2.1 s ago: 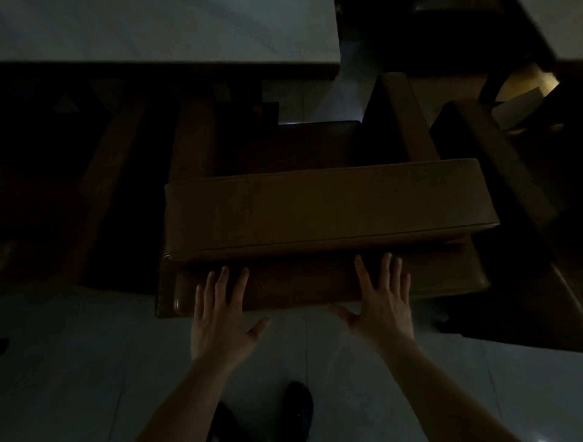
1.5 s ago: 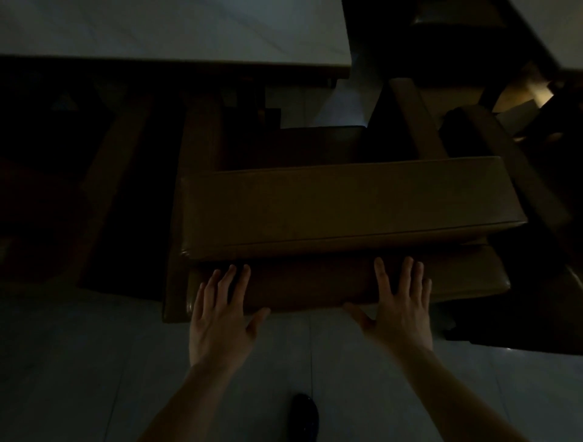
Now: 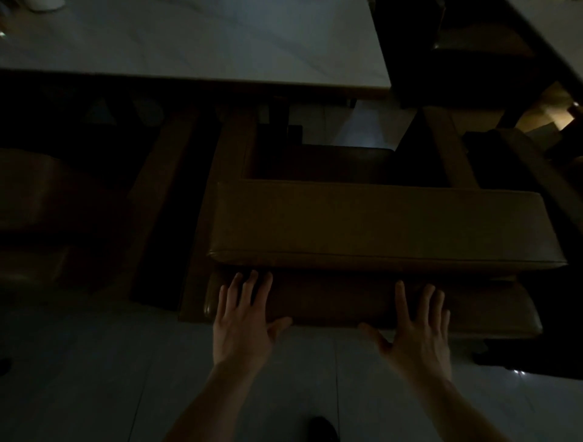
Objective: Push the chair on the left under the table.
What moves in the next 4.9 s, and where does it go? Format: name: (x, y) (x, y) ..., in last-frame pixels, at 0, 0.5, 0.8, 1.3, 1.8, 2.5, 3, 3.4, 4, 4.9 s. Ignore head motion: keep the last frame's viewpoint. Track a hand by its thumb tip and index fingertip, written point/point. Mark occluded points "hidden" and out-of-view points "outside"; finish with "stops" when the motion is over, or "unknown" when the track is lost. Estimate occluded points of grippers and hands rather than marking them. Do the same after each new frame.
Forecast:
brown leather armchair: (373, 228) (369, 215) (358, 218) (562, 215) stops
brown leather armchair: (551, 219) (551, 219) (551, 219) (551, 219) (551, 219) (551, 219) (551, 219) (551, 219) outside outside
left hand: (289, 315)/(267, 274) (292, 291)/(271, 253) (309, 305)/(282, 262) (375, 392)/(330, 298) outside unknown
right hand: (366, 320)/(406, 281) (367, 292)/(405, 258) (390, 313)/(409, 274) outside/(562, 377) unknown

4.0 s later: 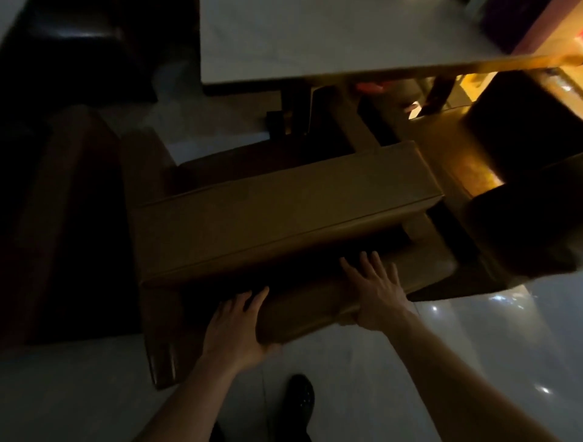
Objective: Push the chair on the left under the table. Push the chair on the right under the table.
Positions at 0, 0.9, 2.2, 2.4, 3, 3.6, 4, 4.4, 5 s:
brown leather armchair: (287, 223) (284, 242) (276, 205) (276, 201) (273, 201) (371, 195) stops
left hand: (285, 342)/(266, 281) (251, 390)/(233, 328) (228, 324)/(214, 269) (226, 315)/(214, 263) (208, 319)/(197, 277) (151, 363)/(128, 307) (195, 404)/(169, 317) (398, 439)/(356, 322) outside
right hand: (338, 318)/(344, 253) (302, 371)/(322, 306) (269, 310)/(295, 254) (267, 302)/(293, 247) (268, 304)/(295, 254) (242, 344)/(274, 284) (276, 406)/(319, 307) outside/(551, 344) outside

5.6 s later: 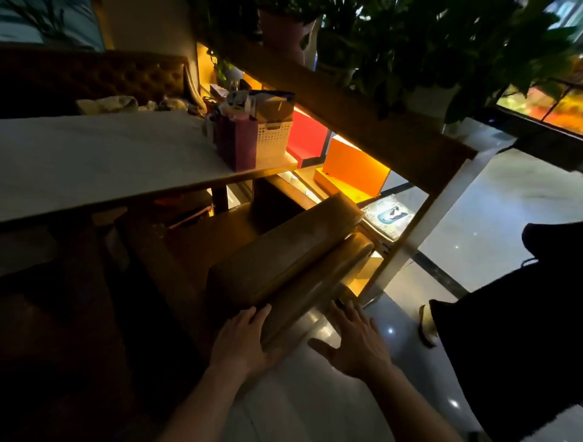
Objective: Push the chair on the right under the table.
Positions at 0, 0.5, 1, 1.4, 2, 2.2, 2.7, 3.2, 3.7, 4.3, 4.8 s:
brown leather armchair: (278, 255) (278, 255) (288, 257) (284, 261) (292, 286) (295, 294) (285, 280) (266, 255) (265, 260) (266, 265) (267, 268)
left hand: (288, 345)/(268, 300) (313, 309)/(292, 283) (315, 298)/(289, 281) (310, 302)/(289, 284) (323, 354)/(295, 329) (325, 372)/(297, 343) (312, 352)/(287, 323) (285, 302)/(266, 281) (289, 305)/(269, 285) (287, 311)/(267, 290) (293, 311)/(271, 292)
right hand: (310, 343)/(330, 296) (326, 294)/(332, 263) (334, 284)/(328, 248) (332, 285)/(329, 256) (346, 327)/(344, 298) (349, 341)/(346, 304) (336, 316)/(333, 288) (316, 277)/(313, 257) (318, 287)/(317, 263) (316, 291)/(318, 269) (321, 288)/(318, 262)

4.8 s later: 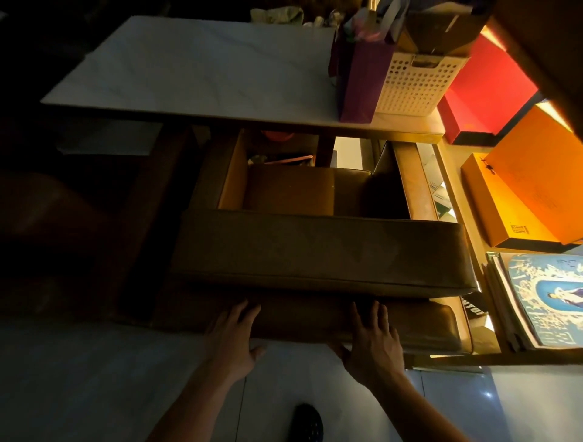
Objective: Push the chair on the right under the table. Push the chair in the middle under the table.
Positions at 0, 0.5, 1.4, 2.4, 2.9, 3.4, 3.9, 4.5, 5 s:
brown leather armchair: (73, 223) (73, 223) (73, 223) (73, 223) (36, 209) (11, 212) outside outside outside
brown leather armchair: (323, 253) (324, 241) stops
left hand: (266, 342)/(258, 298) (181, 380)/(175, 321) outside outside outside outside outside outside outside
right hand: (326, 338)/(353, 298) (243, 373)/(276, 335) outside outside outside outside outside outside outside

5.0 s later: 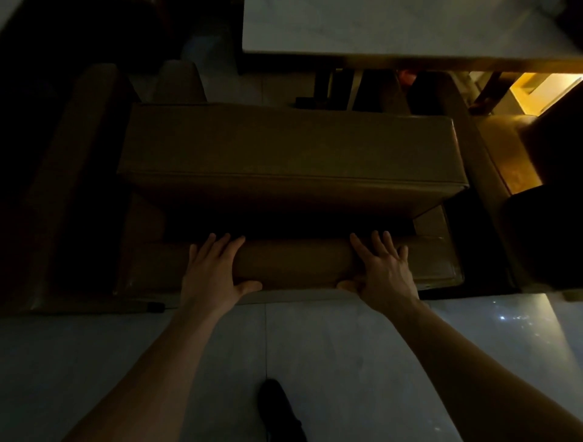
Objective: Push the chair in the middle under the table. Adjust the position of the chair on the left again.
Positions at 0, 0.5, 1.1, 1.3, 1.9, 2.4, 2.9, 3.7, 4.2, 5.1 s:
brown leather armchair: (50, 191) (50, 191) (50, 191) (50, 191) (50, 191) (50, 191) (50, 191) (50, 191) (50, 191) outside
brown leather armchair: (293, 164) (295, 165) (297, 169) (294, 169) (182, 177) stops
left hand: (263, 280)/(242, 232) (264, 290)/(241, 241) (264, 293)/(239, 243) (266, 303)/(237, 251) outside/(297, 326) outside/(199, 440) unknown
right hand: (336, 279)/(355, 228) (338, 290)/(358, 237) (339, 293)/(358, 239) (341, 304)/(362, 249) (427, 419)/(445, 319) outside/(452, 426) unknown

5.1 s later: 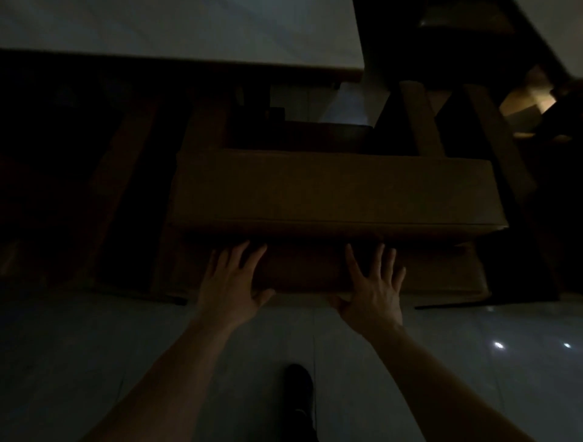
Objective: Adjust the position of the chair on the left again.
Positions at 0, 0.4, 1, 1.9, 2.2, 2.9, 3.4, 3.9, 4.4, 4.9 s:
brown leather armchair: (332, 200) (338, 203) (328, 212) (330, 207) (331, 213) (325, 209) (318, 215) stops
left hand: (276, 287)/(261, 241) (271, 289)/(254, 247) (257, 304)/(242, 264) (254, 294)/(240, 252) (253, 298)/(240, 256) (253, 295)/(236, 248) (235, 330)/(216, 264) outside/(217, 311) outside outside
right hand: (325, 290)/(352, 242) (326, 290)/(352, 253) (318, 308)/(344, 272) (316, 296)/(337, 261) (314, 296)/(336, 262) (318, 302)/(337, 257) (309, 338)/(334, 273) outside/(412, 316) outside outside

